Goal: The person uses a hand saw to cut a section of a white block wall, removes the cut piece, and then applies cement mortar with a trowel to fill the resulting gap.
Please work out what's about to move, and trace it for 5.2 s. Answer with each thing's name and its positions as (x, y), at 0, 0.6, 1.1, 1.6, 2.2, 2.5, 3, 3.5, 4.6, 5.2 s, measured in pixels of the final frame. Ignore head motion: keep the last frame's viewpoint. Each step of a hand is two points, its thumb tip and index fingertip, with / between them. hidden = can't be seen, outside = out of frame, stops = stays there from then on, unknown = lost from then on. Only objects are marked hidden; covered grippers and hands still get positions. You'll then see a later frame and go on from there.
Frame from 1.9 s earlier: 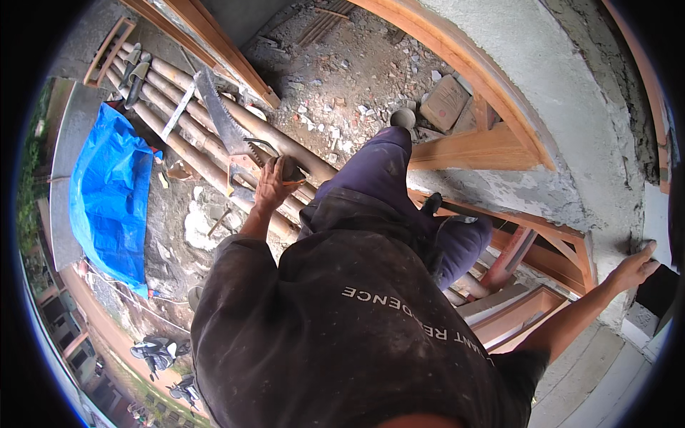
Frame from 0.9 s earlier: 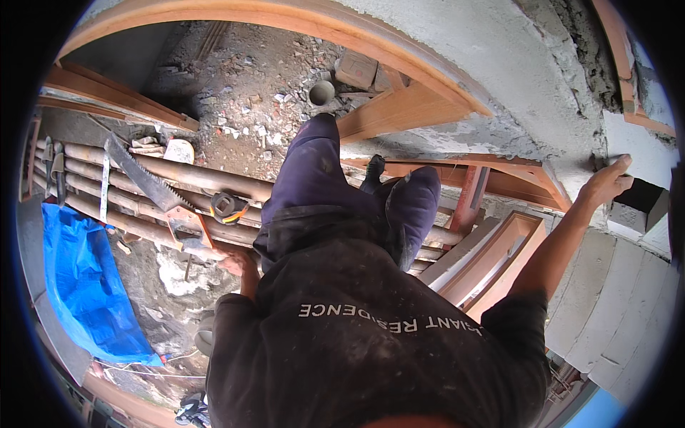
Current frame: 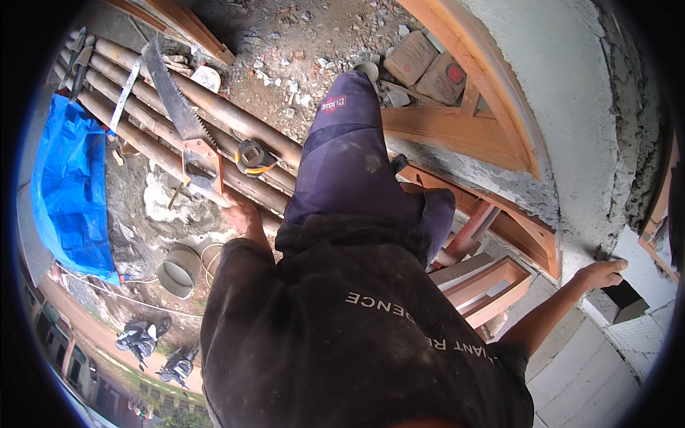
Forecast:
steel trowel with wooden handle: hidden hidden hidden hidden hidden hidden (474, 342) (474, 342) (461, 328) (472, 330)
left hand: (227, 191)/(226, 208) (230, 191)/(229, 207) (225, 184)/(223, 204) (321, 216)/(290, 194) (315, 215)/(297, 196) (304, 213)/(289, 197) (390, 168)/(393, 159) (500, 213)/(505, 207) (487, 233)/(488, 226) (482, 258)/(485, 251)
right hand: (625, 261)/(614, 267) (629, 262)/(616, 270) (629, 255)/(618, 268) (629, 248)/(620, 259) (627, 243)/(619, 256) (622, 244)/(613, 253) (620, 242)/(621, 252) (537, 305)/(554, 297) (463, 328)/(459, 335) (467, 336)/(468, 335)

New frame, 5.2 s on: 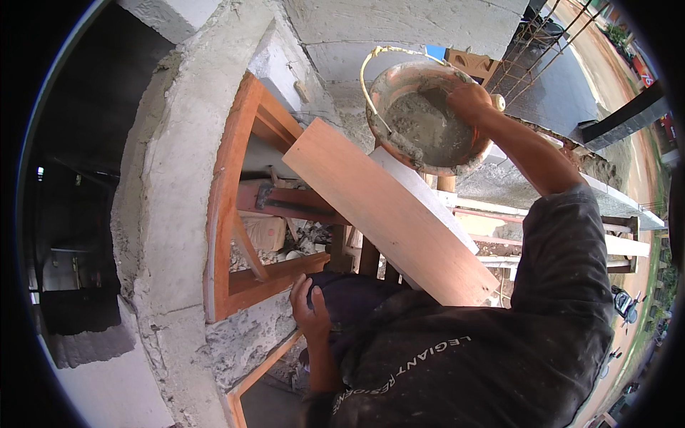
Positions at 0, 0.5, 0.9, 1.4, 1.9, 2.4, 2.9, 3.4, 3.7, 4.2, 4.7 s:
steel trowel with wooden handle: (447, 101) (459, 132) (454, 122) (445, 89) (452, 129) (459, 106) (458, 130) (438, 61) (228, 9) (182, 27) (148, 77)
left hand: (316, 290)/(310, 281) (322, 281)/(318, 274) (309, 304)/(306, 298) (303, 325)/(302, 320) (306, 304)/(303, 298) (303, 348)/(302, 344) (303, 336)/(302, 331) (314, 326)/(312, 322) (311, 337)/(309, 334) (314, 352)/(314, 349) (315, 348)/(315, 345)
right hand: (461, 107)/(459, 104) (476, 141)/(472, 129) (472, 124)/(473, 116) (467, 92)/(468, 90) (470, 135)/(476, 130) (476, 114)/(476, 96) (473, 136)/(480, 134) (484, 71)/(487, 62) outside (194, 7)/outside (155, 59)/(191, 28)

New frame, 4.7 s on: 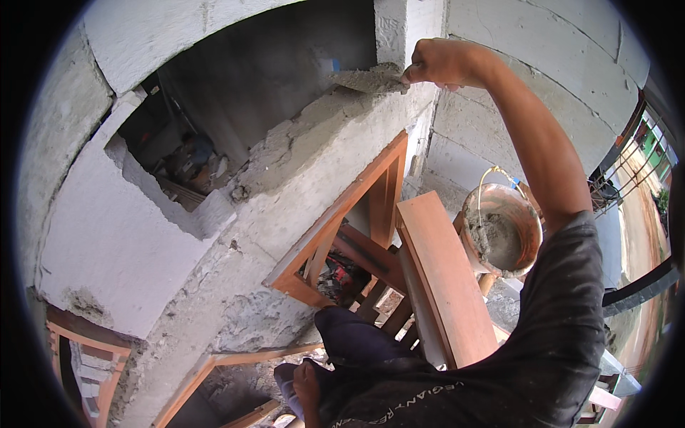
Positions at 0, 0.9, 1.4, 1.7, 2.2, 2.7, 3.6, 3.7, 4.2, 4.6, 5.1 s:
steel trowel with wooden handle: (392, 80) (508, 232) (522, 249) (536, 206) (356, 107) (307, 165) (366, 113) (357, 140) (413, 188) (466, 183) (319, 172)
left hand: (308, 368)/(306, 366) (298, 344)/(296, 342) (310, 348)/(307, 345) (316, 345)/(313, 341) (306, 364)/(303, 361) (300, 367)/(297, 363) (297, 374)/(295, 371) (297, 374)/(296, 370) (299, 372)/(295, 368) (285, 339)/(282, 332) (304, 373)/(301, 369)
right hand: (408, 76)/(434, 79) (517, 243)/(520, 231) (537, 261)/(539, 263) (561, 221)/(564, 224) (396, 102)/(408, 81) (311, 157)/(349, 143) (393, 116)/(415, 111) (389, 150)/(412, 145) (449, 210)/(461, 201) (507, 216)/(510, 208) (370, 205)/(377, 182)

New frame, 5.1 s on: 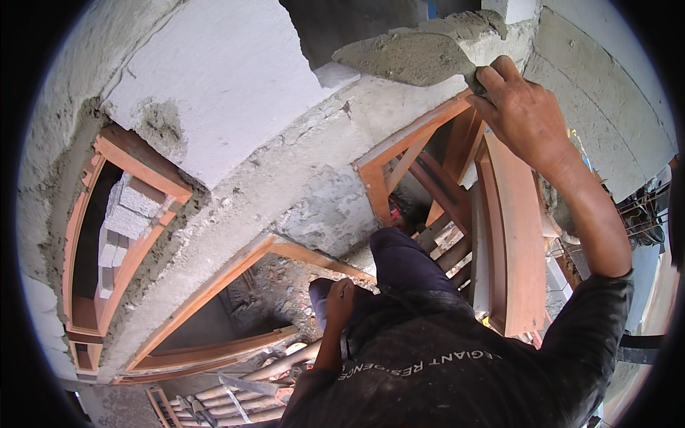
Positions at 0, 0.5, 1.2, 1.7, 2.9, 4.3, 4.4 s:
steel trowel with wooden handle: (441, 61) (394, 71) (495, 70) (594, 207) (576, 205) (509, 33) (493, 29)
left hand: (351, 285)/(349, 281) (344, 289)/(343, 286) (338, 293)/(337, 291) (344, 270)/(343, 269) (351, 270)/(348, 271) (354, 272)/(353, 270) (347, 277)/(346, 276)
right hand: (481, 98)/(488, 83) (433, 105)/(440, 94) (514, 117)/(522, 114) (605, 220)/(609, 220) (585, 207)/(583, 195) (518, 36)/(514, 49) (498, 31)/(493, 44)

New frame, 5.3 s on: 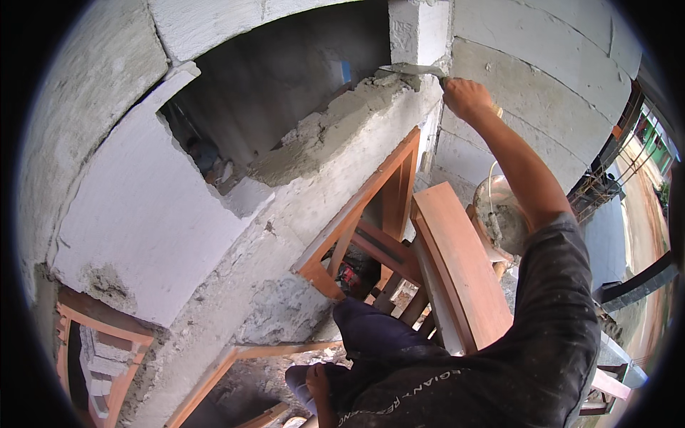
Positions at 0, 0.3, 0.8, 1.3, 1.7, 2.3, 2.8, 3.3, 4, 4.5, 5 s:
steel trowel with wooden handle: (426, 71) (418, 82) (416, 76) (416, 78) (423, 77) (411, 78) (416, 75) (434, 78) (429, 75) (414, 76) (405, 89)
right hand: (452, 90)/(452, 91) (443, 110)/(445, 107) (440, 101)/(446, 100) (440, 101)/(445, 98) (446, 99)/(448, 95) (426, 108)/(435, 102) (433, 105)/(439, 101) (459, 103)/(462, 90) (443, 101)/(451, 97) (435, 105)/(442, 105) (427, 118)/(435, 110)

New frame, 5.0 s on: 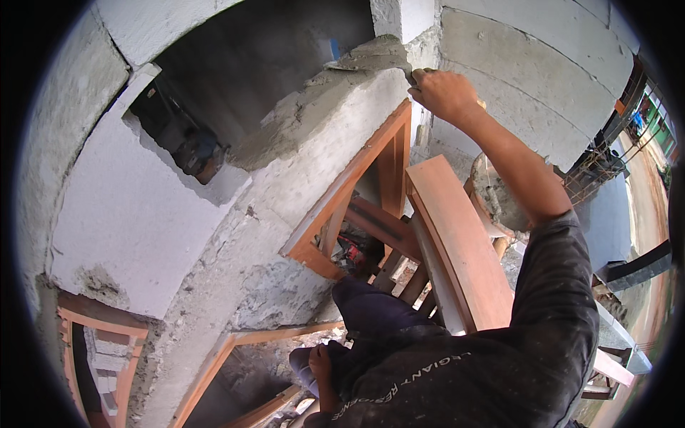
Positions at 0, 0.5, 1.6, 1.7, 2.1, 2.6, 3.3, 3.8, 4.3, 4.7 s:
steel trowel with wooden handle: (390, 60) (421, 89) (522, 188) (512, 190) (521, 205) (533, 171) (420, 43) (412, 47) (418, 48) (422, 42)
right hand: (415, 88)/(424, 80) (427, 99)/(419, 117) (532, 198)/(532, 192) (523, 198)/(523, 193) (532, 214)/(535, 221) (554, 181)/(558, 190) (448, 52)/(455, 48) (430, 41)/(442, 42) (436, 42)/(448, 44) (441, 37)/(454, 41)

